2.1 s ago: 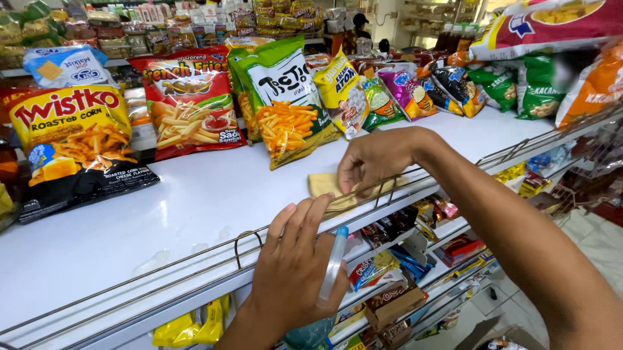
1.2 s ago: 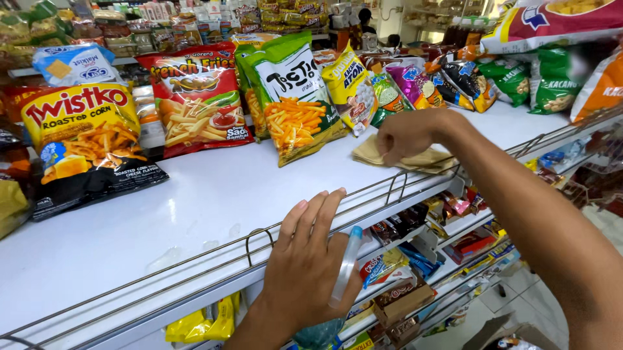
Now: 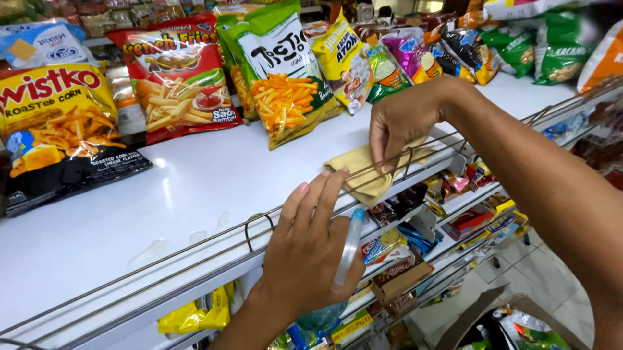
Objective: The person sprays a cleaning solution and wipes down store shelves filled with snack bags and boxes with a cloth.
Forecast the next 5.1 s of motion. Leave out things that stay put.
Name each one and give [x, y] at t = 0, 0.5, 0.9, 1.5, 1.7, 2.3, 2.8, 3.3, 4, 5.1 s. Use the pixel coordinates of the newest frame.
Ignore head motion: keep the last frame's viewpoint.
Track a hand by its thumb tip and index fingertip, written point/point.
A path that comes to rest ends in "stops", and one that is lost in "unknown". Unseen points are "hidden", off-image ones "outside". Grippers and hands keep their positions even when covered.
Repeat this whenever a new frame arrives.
yellow cleaning cloth: [370, 169] [368, 151] [368, 148] [184, 243] [232, 186] [181, 209] [130, 204] [132, 208] [129, 193] [187, 207]
blue-green spray bottle: [327, 292] [346, 288] [321, 334] outside outside outside outside outside outside outside
left hand: [358, 250]/[335, 229] [368, 245]/[351, 225] [320, 305]/[312, 275] outside/[159, 344] outside/[148, 343] outside/[139, 339] outside [92, 338]/[78, 287] outside/[117, 285] [129, 349]/[117, 283]
right hand: [386, 174]/[382, 173] [365, 159]/[355, 160] [376, 154]/[369, 145] [231, 222]/[218, 218] [254, 180]/[251, 174] [205, 202]/[205, 191] [198, 194]/[196, 188] [222, 187]/[213, 186] [209, 181]/[200, 177] [251, 193]/[246, 186]

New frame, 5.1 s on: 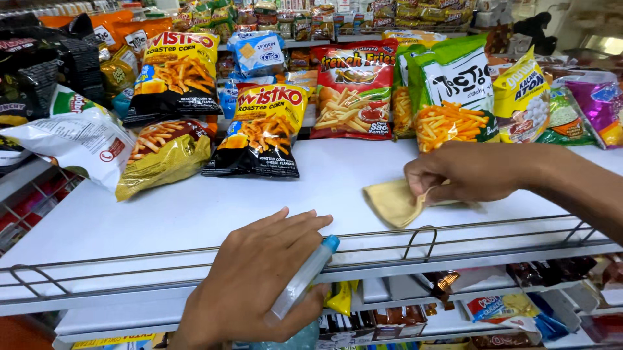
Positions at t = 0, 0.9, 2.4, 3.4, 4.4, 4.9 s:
yellow cleaning cloth: [407, 199] [396, 229] [391, 226] [369, 235] [445, 239] [463, 236]
blue-green spray bottle: [297, 316] [183, 320] [218, 338] [264, 328] [307, 338] outside
yellow Twistko roasted corn bag: [261, 131] [264, 130] [262, 104] stops
left hand: [318, 294]/[320, 241] [222, 264]/[233, 233] [244, 300]/[256, 261] [278, 296]/[283, 263] [321, 304]/[325, 266] [412, 324]/[411, 283]
right hand: [419, 206]/[413, 198] [275, 169]/[307, 177] [399, 233]/[390, 211] [340, 252]/[332, 239] [431, 251]/[420, 244] [406, 236]/[397, 232]

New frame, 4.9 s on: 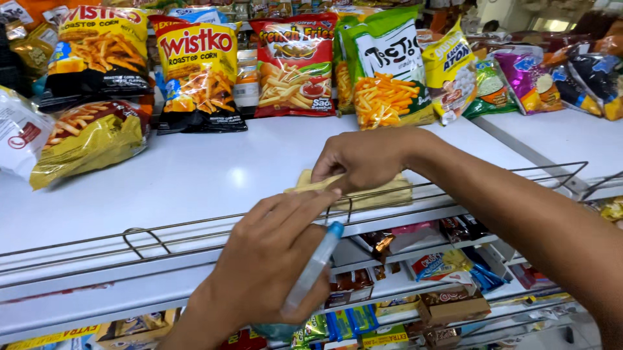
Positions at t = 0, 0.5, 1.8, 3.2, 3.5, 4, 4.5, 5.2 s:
yellow cleaning cloth: [355, 192] [497, 171] [99, 209] [66, 205] [138, 173] [61, 237] outside hidden
blue-green spray bottle: [290, 303] [321, 283] [62, 332] [61, 340] [54, 346] [55, 347] outside outside
left hand: [319, 277]/[317, 240] [337, 257]/[339, 216] [85, 307]/[92, 259] [89, 303]/[91, 265] [79, 309]/[77, 275] [69, 311]/[81, 279] outside/[132, 322] outside
right hand: [332, 201]/[326, 198] [465, 191]/[457, 188] [175, 220]/[157, 196] [178, 201]/[179, 204] [223, 168]/[205, 169] [187, 205]/[171, 209] [226, 228]/[184, 206] [31, 231]/outside

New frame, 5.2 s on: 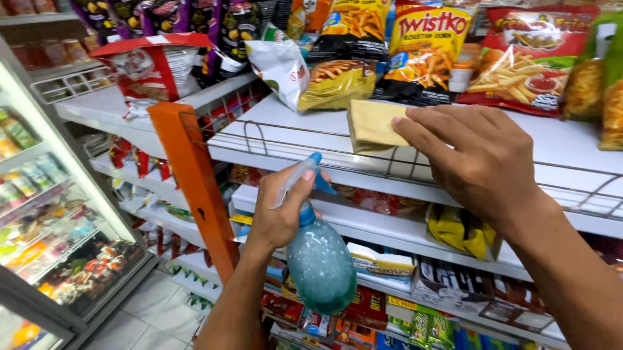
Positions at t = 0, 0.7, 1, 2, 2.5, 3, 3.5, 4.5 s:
yellow cleaning cloth: [385, 126] [316, 97] [314, 94] [287, 133] [312, 137] [269, 128] [282, 131] [331, 128]
blue-green spray bottle: [317, 248] [251, 216] [256, 215] [221, 191] [220, 195] [216, 197] [217, 200] [222, 200]
left hand: [311, 172]/[325, 181] [259, 131]/[269, 153] [268, 127]/[265, 157] [232, 161]/[237, 154] [234, 166]/[240, 161] [231, 170]/[240, 163] [234, 171]/[243, 166] [234, 172]/[243, 168]
right hand: [431, 135]/[402, 122] [339, 92]/[329, 85] [336, 96]/[321, 85] [278, 134]/[271, 128] [308, 147]/[309, 142] [257, 138]/[245, 136] [263, 139]/[263, 137] [312, 132]/[307, 131]

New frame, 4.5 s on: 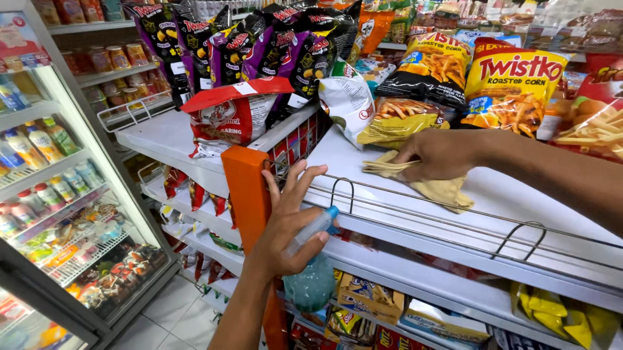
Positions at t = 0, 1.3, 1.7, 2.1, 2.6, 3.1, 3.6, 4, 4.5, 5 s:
yellow cleaning cloth: [421, 181] [337, 183] [387, 191] [383, 194] [468, 215] [573, 238] [488, 212] [512, 185] [506, 221] [522, 212]
blue-green spray bottle: [310, 270] [309, 270] [317, 270] [334, 278] [359, 287] [402, 293] [433, 303] [432, 302] [428, 306] [468, 326]
left hand: [324, 238]/[330, 229] [323, 238]/[328, 226] [332, 241]/[334, 228] [353, 248]/[354, 234] [389, 257]/[382, 242] [431, 265]/[430, 247] [462, 274]/[459, 256] [460, 277]/[457, 259] [456, 276]/[458, 258] [511, 299]/[506, 281]
right hand: [399, 185]/[388, 181] [337, 194]/[331, 194] [370, 205]/[365, 206] [373, 207]/[360, 203] [466, 224]/[447, 229] [575, 256]/[541, 254] [460, 216]/[442, 211] [500, 179]/[485, 180] [540, 227]/[504, 229] [543, 227]/[508, 223]

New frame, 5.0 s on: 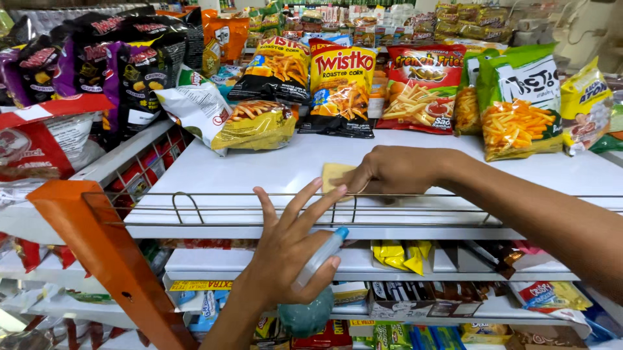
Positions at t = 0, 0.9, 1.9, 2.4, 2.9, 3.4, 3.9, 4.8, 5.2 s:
yellow cleaning cloth: [349, 181] [361, 164] [503, 196] [453, 208] [370, 246] [542, 306] [302, 295] [185, 296] [190, 301]
blue-green spray bottle: [307, 297] [365, 283] [367, 286] [350, 316] [293, 334] outside outside outside outside
left hand: [334, 261]/[333, 246] [389, 252]/[388, 229] [389, 256]/[391, 236] [364, 284]/[363, 263] [313, 292]/[309, 280] [310, 336]/[311, 318] outside/[203, 339] outside/[150, 335] outside/[125, 348]
right hand: [364, 190]/[342, 193] [383, 166]/[363, 169] [534, 196]/[499, 212] [468, 248]/[445, 219] [389, 266]/[362, 231] [524, 320]/[555, 294] [309, 318]/[291, 282] [186, 318]/[150, 294] [205, 321]/[163, 289]

